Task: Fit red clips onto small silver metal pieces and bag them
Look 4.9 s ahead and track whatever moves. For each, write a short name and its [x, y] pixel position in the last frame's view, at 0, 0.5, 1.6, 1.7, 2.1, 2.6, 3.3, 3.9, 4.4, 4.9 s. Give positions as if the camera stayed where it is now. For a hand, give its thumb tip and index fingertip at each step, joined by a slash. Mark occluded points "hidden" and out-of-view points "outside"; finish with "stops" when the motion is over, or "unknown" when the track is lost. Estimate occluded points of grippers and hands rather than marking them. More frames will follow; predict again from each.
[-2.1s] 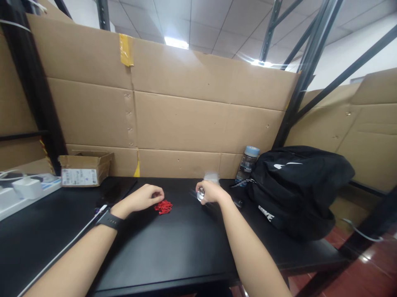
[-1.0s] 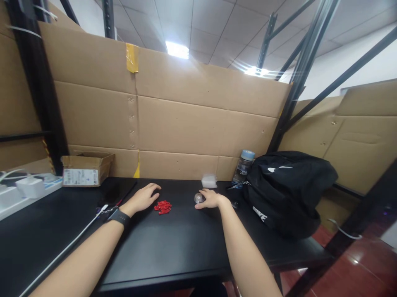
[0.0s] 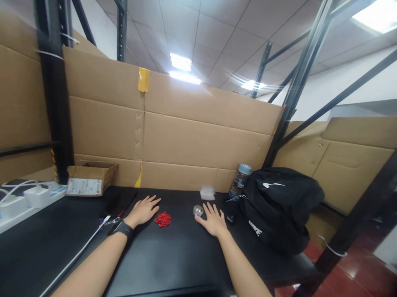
silver metal disc: hidden hidden hidden hidden hidden [190, 193] [181, 194] [181, 195] [181, 200] [181, 203]
small red clip: hidden hidden hidden hidden hidden [172, 199] [178, 204] [179, 202] [180, 204] [180, 207]
left hand: [159, 206]/[161, 198] [159, 207]/[161, 199] [167, 212]/[167, 212] [167, 212]/[167, 214] [167, 208]/[167, 210] [169, 199]/[173, 200] [177, 203]/[179, 205] [176, 202]/[178, 203] [177, 204]/[181, 200] [178, 208]/[179, 208]

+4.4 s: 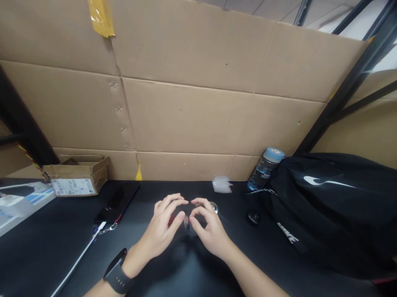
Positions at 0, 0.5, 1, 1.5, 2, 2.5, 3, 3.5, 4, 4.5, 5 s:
silver metal disc: [187, 221] [187, 224] [169, 198] stops
silver metal disc: hidden hidden hidden hidden hidden hidden [201, 207] [189, 216] [188, 220] [190, 218] [189, 216]
small red clip: [186, 216] [188, 219] [165, 197] [168, 200] stops
small red clip: hidden hidden hidden hidden hidden hidden [180, 209] [186, 214] [187, 217] stops
left hand: [183, 214]/[189, 207] [185, 217]/[187, 216] [167, 194]/[166, 194] [166, 220]/[165, 217] [165, 219]/[165, 219] [166, 219]/[165, 220] [177, 209]/[181, 209] [184, 214]/[187, 216] [184, 216]/[187, 218] stops
right hand: [193, 218]/[191, 220] [195, 217]/[193, 217] [211, 211]/[207, 205] [213, 213]/[208, 208] [210, 210]/[208, 206] [208, 211]/[206, 207] [201, 216]/[202, 202] [190, 227]/[194, 211] [187, 233]/[194, 213] [187, 231]/[194, 216] [187, 229]/[193, 216]

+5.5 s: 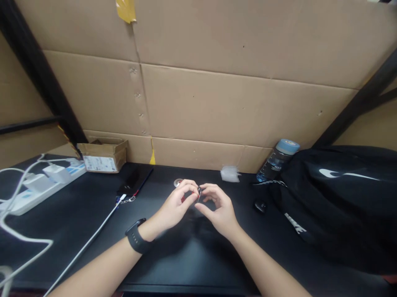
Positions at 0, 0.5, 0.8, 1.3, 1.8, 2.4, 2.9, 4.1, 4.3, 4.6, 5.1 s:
silver metal disc: [199, 193] [200, 193] [201, 194] [198, 196] [199, 195] [198, 194] [199, 193] [197, 198] [199, 198] [200, 200] [194, 206]
small red clip: [197, 196] [198, 195] [199, 196] [196, 196] [196, 196] [195, 195] [197, 196] [196, 197] [198, 197] [199, 198] [198, 203]
left hand: [197, 195]/[197, 200] [198, 193]/[198, 199] [198, 195]/[197, 198] [195, 196]/[196, 198] [197, 197]/[196, 200] [196, 195]/[196, 198] [194, 195]/[195, 195] [193, 194]/[195, 196] [194, 196]/[196, 198] [195, 198]/[196, 199] [197, 209]/[198, 202]
right hand: [197, 207]/[201, 196] [201, 203]/[207, 194] [202, 205]/[210, 194] [198, 208]/[204, 201] [199, 207]/[204, 199] [197, 206]/[201, 193] [198, 205]/[203, 192] [202, 197]/[198, 197] [203, 198]/[200, 199] [203, 198]/[201, 201] [205, 202]/[201, 201]

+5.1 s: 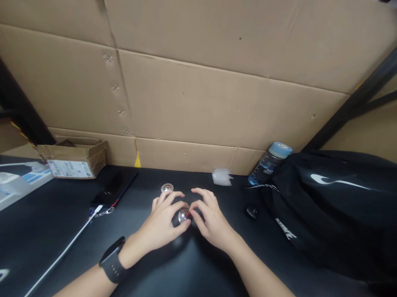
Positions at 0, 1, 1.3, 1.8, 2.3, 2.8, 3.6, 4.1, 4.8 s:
silver metal disc: [184, 217] [190, 225] [190, 225] [190, 225] [188, 225] [189, 223] [189, 224] [190, 223] [188, 226]
small red clip: [167, 187] [167, 187] [167, 187] hidden hidden hidden [161, 189] [159, 189] [167, 186]
small red clip: [188, 214] [192, 225] [192, 225] [192, 225] hidden hidden hidden hidden hidden
small clear plastic bag: hidden hidden [222, 179] [207, 182] [190, 191] stops
left hand: [186, 219]/[188, 211] [185, 214]/[189, 204] [186, 216]/[191, 207] [170, 197]/[175, 194] [160, 195]/[174, 188] [159, 190]/[165, 191] [164, 189]/[163, 189] [159, 187]/[159, 188] [167, 187]/[168, 190]
right hand: [195, 213]/[191, 212] [218, 197]/[220, 190] [219, 196]/[221, 186] [203, 204]/[203, 191] [188, 222]/[185, 212] [192, 224]/[189, 226] [194, 220]/[195, 224] [194, 222]/[194, 224] [194, 221]/[192, 226]

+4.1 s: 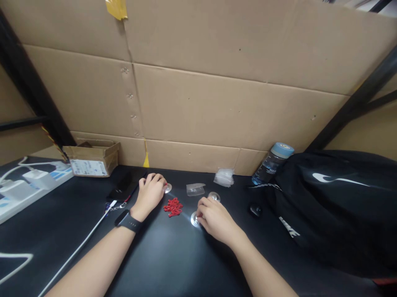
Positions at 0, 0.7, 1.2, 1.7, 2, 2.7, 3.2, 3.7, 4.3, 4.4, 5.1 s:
silver metal disc: [167, 188] [178, 188] [189, 194] [191, 200] [191, 200] [197, 200] [200, 208] [204, 204] [195, 190] [192, 187] [184, 183]
silver metal disc: [195, 219] [193, 220] [194, 200] [194, 201] [194, 201] [198, 201] [201, 208] [205, 204] [197, 190] [194, 187] [186, 183]
small red clip: [166, 187] [174, 184] [185, 191] [187, 195] [187, 197] [192, 199] [196, 208] [201, 203] hidden hidden hidden
small red clip: hidden hidden [198, 198] [197, 200] [197, 202] [203, 202] [207, 206] [210, 202] [200, 187] hidden hidden
small clear plastic bag: [195, 189] [195, 189] [195, 189] [195, 189] [195, 189] [195, 189] [195, 189] [193, 188] [179, 180] [178, 180] [176, 179]
left hand: [166, 185]/[166, 186] [174, 185]/[175, 187] [188, 192]/[189, 197] [192, 197]/[192, 200] [190, 197]/[191, 200] [181, 189]/[182, 191] [186, 203]/[189, 198] [189, 202]/[189, 198] [183, 198]/[186, 192] stops
right hand: [199, 217]/[199, 219] [199, 215]/[197, 220] [202, 201]/[199, 203] [199, 203]/[196, 205] [199, 203]/[196, 196] [200, 211]/[193, 195] [205, 218]/[195, 198] [208, 215]/[198, 195] [198, 197]/[193, 185] [194, 195]/[189, 183] [187, 190]/[182, 181]

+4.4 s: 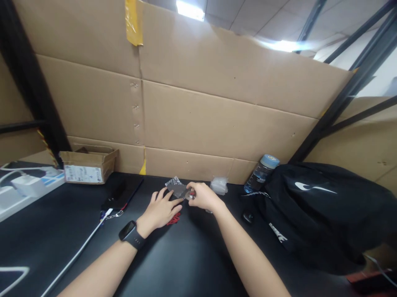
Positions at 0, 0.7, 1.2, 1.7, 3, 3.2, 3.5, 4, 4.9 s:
silver metal disc: [190, 195] [182, 191] [180, 191] hidden hidden hidden hidden hidden hidden
silver metal disc: [191, 195] [183, 191] [181, 192] hidden hidden hidden hidden hidden hidden
small clear plastic bag: [177, 187] [175, 186] [175, 187] [175, 188] [171, 185] [170, 187] [170, 188] [168, 184] [167, 186]
left hand: [181, 206]/[183, 199] [179, 204]/[182, 201] [178, 206]/[181, 203] [178, 206]/[180, 205] [163, 189]/[161, 180] [162, 191]/[165, 185] [165, 194]/[169, 189] [159, 186]/[161, 177] [168, 197]/[169, 195]
right hand: [192, 203]/[187, 190] [184, 197]/[179, 188] [184, 196]/[178, 187] [179, 187]/[179, 179] [178, 187]/[179, 190] [177, 188]/[176, 184] [177, 194]/[170, 187] [177, 186]/[176, 174] [191, 180]/[190, 176]

